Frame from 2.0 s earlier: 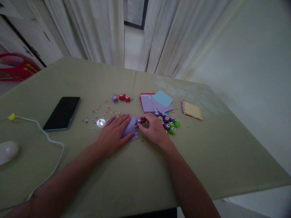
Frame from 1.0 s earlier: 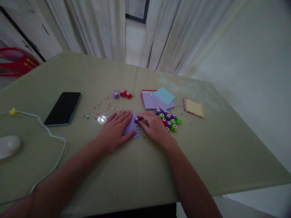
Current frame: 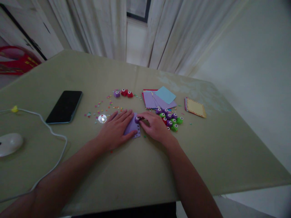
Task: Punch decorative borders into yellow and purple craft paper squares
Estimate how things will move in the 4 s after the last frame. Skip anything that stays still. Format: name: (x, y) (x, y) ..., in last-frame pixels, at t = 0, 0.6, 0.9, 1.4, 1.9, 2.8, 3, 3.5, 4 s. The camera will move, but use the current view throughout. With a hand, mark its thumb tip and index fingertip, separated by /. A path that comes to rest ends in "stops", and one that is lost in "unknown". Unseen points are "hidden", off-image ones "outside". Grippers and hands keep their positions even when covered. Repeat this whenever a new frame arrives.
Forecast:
dark purple craft punch: (137, 119) (138, 120) (138, 119) (138, 119) (138, 120) (130, 117) (129, 117) (135, 117) (140, 117)
left hand: (136, 130)/(135, 114) (136, 128)/(135, 113) (136, 129)/(136, 114) (137, 131)/(137, 116) (135, 127)/(141, 118) (128, 124)/(135, 124) (125, 123)/(135, 123) (124, 123)/(137, 119) (129, 120)/(131, 113)
right hand: (140, 121)/(135, 118) (143, 119)/(138, 115) (143, 119)/(139, 115) (142, 119)/(139, 116) (146, 109)/(144, 117) (129, 99)/(133, 115) (129, 100)/(132, 115) (134, 103)/(134, 115) (138, 116)/(135, 114)

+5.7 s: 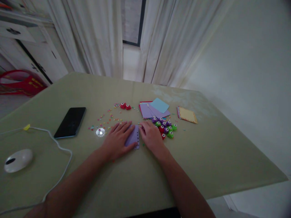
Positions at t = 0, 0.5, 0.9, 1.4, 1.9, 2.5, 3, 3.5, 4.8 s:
left hand: (136, 143)/(135, 126) (137, 142)/(134, 126) (134, 138)/(131, 124) (133, 137)/(131, 124) (133, 137)/(131, 123) (134, 139)/(132, 125) (135, 139)/(133, 125) (136, 142)/(135, 126) (136, 142)/(134, 126)

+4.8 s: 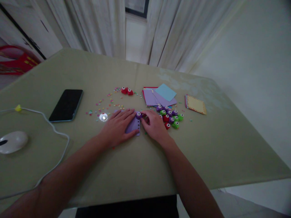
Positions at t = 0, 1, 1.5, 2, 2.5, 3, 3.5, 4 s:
left hand: (138, 130)/(137, 114) (138, 131)/(137, 114) (138, 130)/(138, 114) (137, 124)/(136, 111) (127, 115)/(135, 100) (128, 117)/(141, 102) (129, 116)/(137, 102) (133, 122)/(135, 113)
right hand: (142, 118)/(139, 114) (142, 119)/(139, 115) (142, 119)/(139, 115) (150, 99)/(153, 113) unknown

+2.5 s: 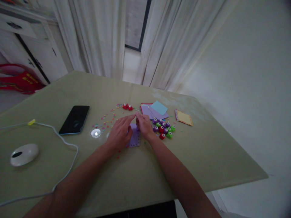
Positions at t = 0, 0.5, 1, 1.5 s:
left hand: (130, 127)/(136, 114) (131, 129)/(142, 116) (131, 128)/(138, 116) (133, 134)/(135, 125)

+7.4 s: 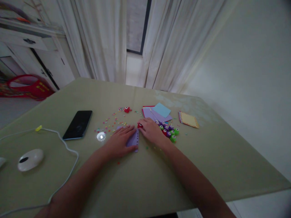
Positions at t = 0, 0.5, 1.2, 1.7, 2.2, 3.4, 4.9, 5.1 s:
red craft punch: (140, 126) (144, 136) (144, 134) (145, 135) (143, 136) (143, 133) stops
left hand: (137, 146)/(136, 130) (137, 147)/(137, 131) (139, 147)/(138, 132) (139, 147)/(139, 131) (139, 147)/(138, 131) (141, 153)/(141, 132) (140, 143)/(142, 131) (141, 142)/(143, 130)
right hand: (139, 128)/(138, 126) (143, 139)/(141, 135) (143, 138)/(142, 133) (144, 139)/(143, 133) (143, 140)/(141, 134) (145, 136)/(142, 132) (145, 135)/(140, 133) (145, 136)/(140, 133)

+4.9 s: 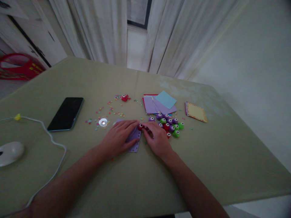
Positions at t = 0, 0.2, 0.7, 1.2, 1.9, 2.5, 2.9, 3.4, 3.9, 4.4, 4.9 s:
purple paper square with punched border: (130, 135) (131, 135) (129, 135) (130, 135) (130, 133) (125, 131) (123, 134) (127, 133) (128, 132) stops
red craft punch: (141, 127) (141, 127) hidden hidden (146, 122) stops
red craft punch: (125, 97) (125, 97) (125, 97) (125, 97) (125, 97) (125, 101) (140, 132) (141, 137) (141, 136) (140, 139) (138, 138)
left hand: (138, 137)/(141, 123) (139, 137)/(143, 123) (138, 137)/(145, 124) (137, 133)/(143, 124) (136, 135)/(135, 123) (125, 136)/(130, 124) (127, 138)/(130, 123) (131, 144)/(135, 125) (132, 143)/(135, 124) (132, 140)/(133, 122) (132, 135)/(135, 122)
right hand: (144, 129)/(139, 126) (145, 130)/(138, 126) (144, 131)/(140, 130) (143, 131)/(140, 131) (149, 124)/(146, 120) (126, 102)/(123, 98) (142, 133)/(137, 131) (141, 140)/(139, 135) (141, 139)/(140, 133) (140, 141)/(137, 137) (138, 141)/(136, 137)

